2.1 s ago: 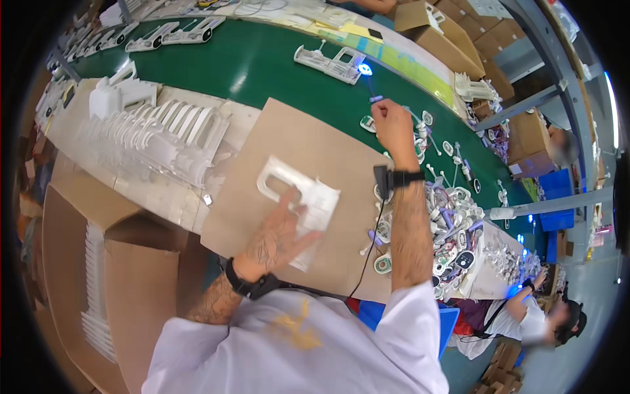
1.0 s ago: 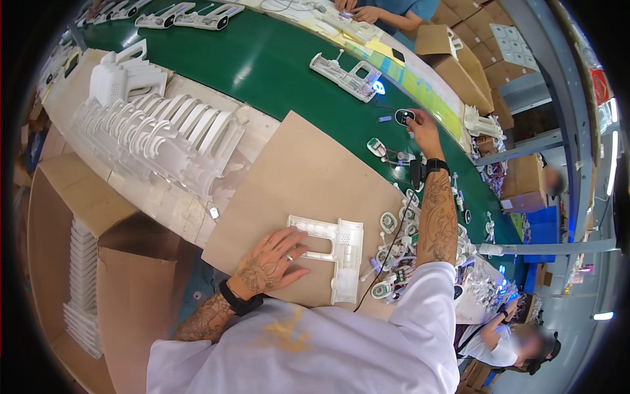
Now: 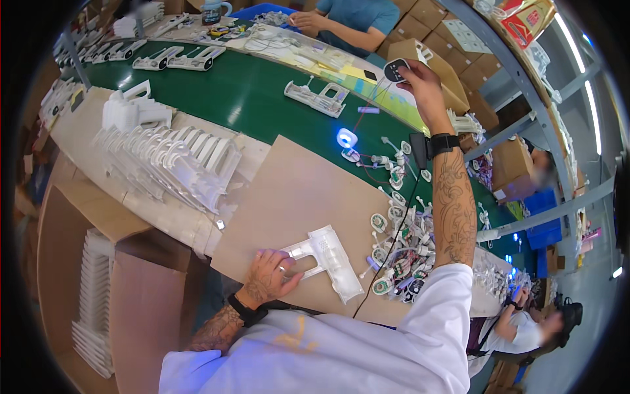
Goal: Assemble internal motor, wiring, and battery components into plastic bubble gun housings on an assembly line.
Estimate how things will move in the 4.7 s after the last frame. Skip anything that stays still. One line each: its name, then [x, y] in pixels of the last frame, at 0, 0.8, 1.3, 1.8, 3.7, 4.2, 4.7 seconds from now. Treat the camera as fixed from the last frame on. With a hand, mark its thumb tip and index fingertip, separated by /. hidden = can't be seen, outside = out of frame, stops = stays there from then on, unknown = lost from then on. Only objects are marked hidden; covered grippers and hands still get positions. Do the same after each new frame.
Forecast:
white plastic bubble gun housing half: [325, 253] [320, 252] [311, 254] [316, 247] [318, 234] stops
wired motor and battery assembly with blue LED: [394, 73] [500, 152] [520, 280] [480, 276] hidden hidden hidden
wired motor assembly with oval panel and purple battery: hidden hidden hidden hidden [396, 124] [369, 139] [360, 170]
left hand: [298, 276]/[292, 264] [280, 264]/[280, 255] [268, 263]/[269, 253] [281, 274]/[278, 260] [414, 120]/[403, 109] [380, 102]/[373, 97] [368, 128]/[377, 116]
right hand: [400, 67]/[399, 62] [512, 155]/[508, 144] [520, 280]/[519, 278] [511, 256]/[513, 252] [401, 140]/[401, 128] [370, 166]/[375, 154] [361, 154]/[364, 138]

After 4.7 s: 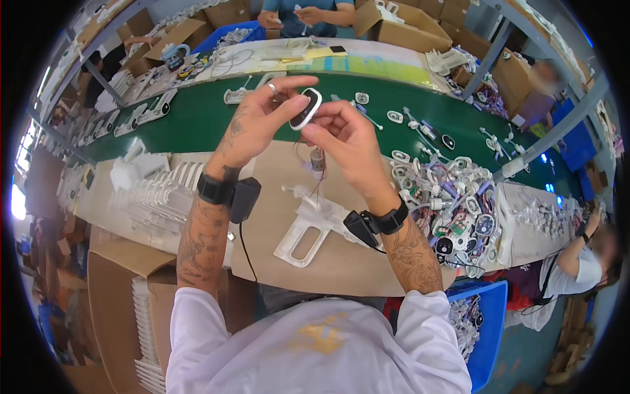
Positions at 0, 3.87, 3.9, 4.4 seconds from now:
wired motor assembly with oval panel and purple battery: [315, 143] [281, 195] [283, 198] [306, 165]
left hand: [301, 101]/[313, 85] [268, 145]/[280, 138] [269, 148]/[280, 141] [255, 125]/[256, 130]
right hand: [306, 128]/[307, 111] [337, 226]/[334, 217] [320, 209]/[319, 194] [312, 182]/[315, 175]

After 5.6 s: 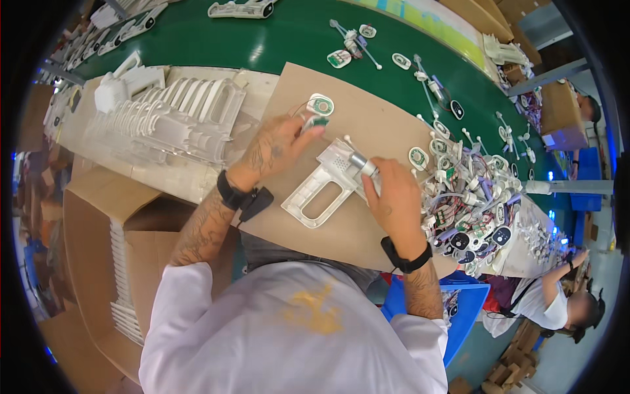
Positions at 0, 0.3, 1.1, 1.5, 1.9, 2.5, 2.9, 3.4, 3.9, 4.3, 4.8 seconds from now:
white plastic bubble gun housing half: [335, 172] [330, 177] [330, 175] [352, 168] [352, 168] [352, 168] [352, 168] [352, 168] [354, 161] [347, 158] [339, 164]
wired motor assembly with oval panel and purple battery: [356, 160] [345, 165] [335, 163] [335, 161] [334, 155] [334, 145] [336, 141] [336, 143] [338, 134] stops
left hand: [321, 130]/[313, 133] [303, 154]/[300, 155] [290, 147]/[287, 158] [300, 134]/[291, 147] [305, 123]/[294, 135] [308, 110]/[303, 109] [290, 114]/[289, 117] [297, 177]/[297, 161] [300, 167]/[313, 129] [300, 167]/[306, 128] [313, 152]/[313, 122]
right hand: [366, 178]/[374, 163] [363, 176]/[364, 159] [361, 170]/[349, 148] [294, 208]/[294, 199] [295, 187]/[299, 181] [299, 168]/[299, 160] [292, 183]/[289, 172] [333, 210]/[329, 193] [333, 192]/[339, 174] [336, 189]/[336, 175] [348, 129]/[348, 128]

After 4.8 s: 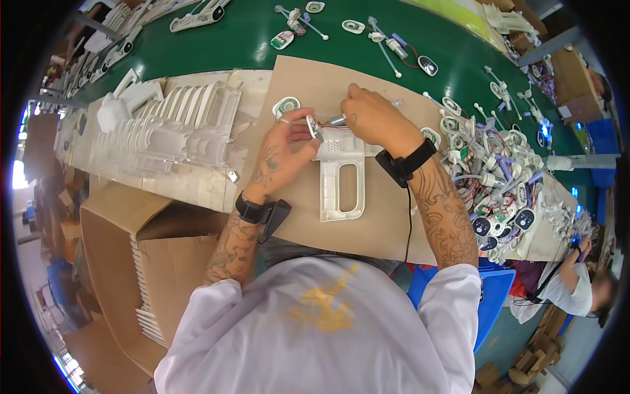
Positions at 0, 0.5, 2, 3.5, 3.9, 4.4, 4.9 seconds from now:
wired motor assembly with oval panel and purple battery: [336, 121] [346, 142] [345, 139] [347, 139] stops
left hand: [314, 144]/[310, 112] [320, 166]/[326, 129] [302, 155]/[313, 120] [300, 149]/[317, 117] [302, 149]/[319, 115] [313, 154]/[324, 122] [324, 181]/[324, 120]
right hand: [350, 115]/[350, 114] [361, 148]/[358, 136] [331, 191]/[335, 171] [331, 201]/[335, 163] [330, 201]/[334, 164] [333, 199]/[342, 165] [333, 200]/[332, 178]

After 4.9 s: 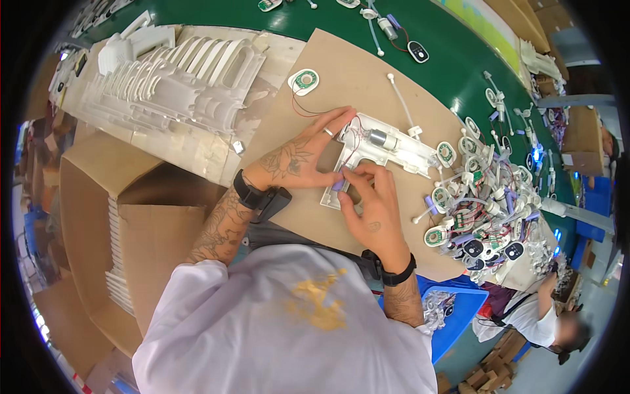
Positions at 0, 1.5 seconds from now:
left hand: [338, 173]/[355, 110] [340, 159]/[341, 113]
right hand: [343, 194]/[348, 172] [386, 68]/[388, 56]

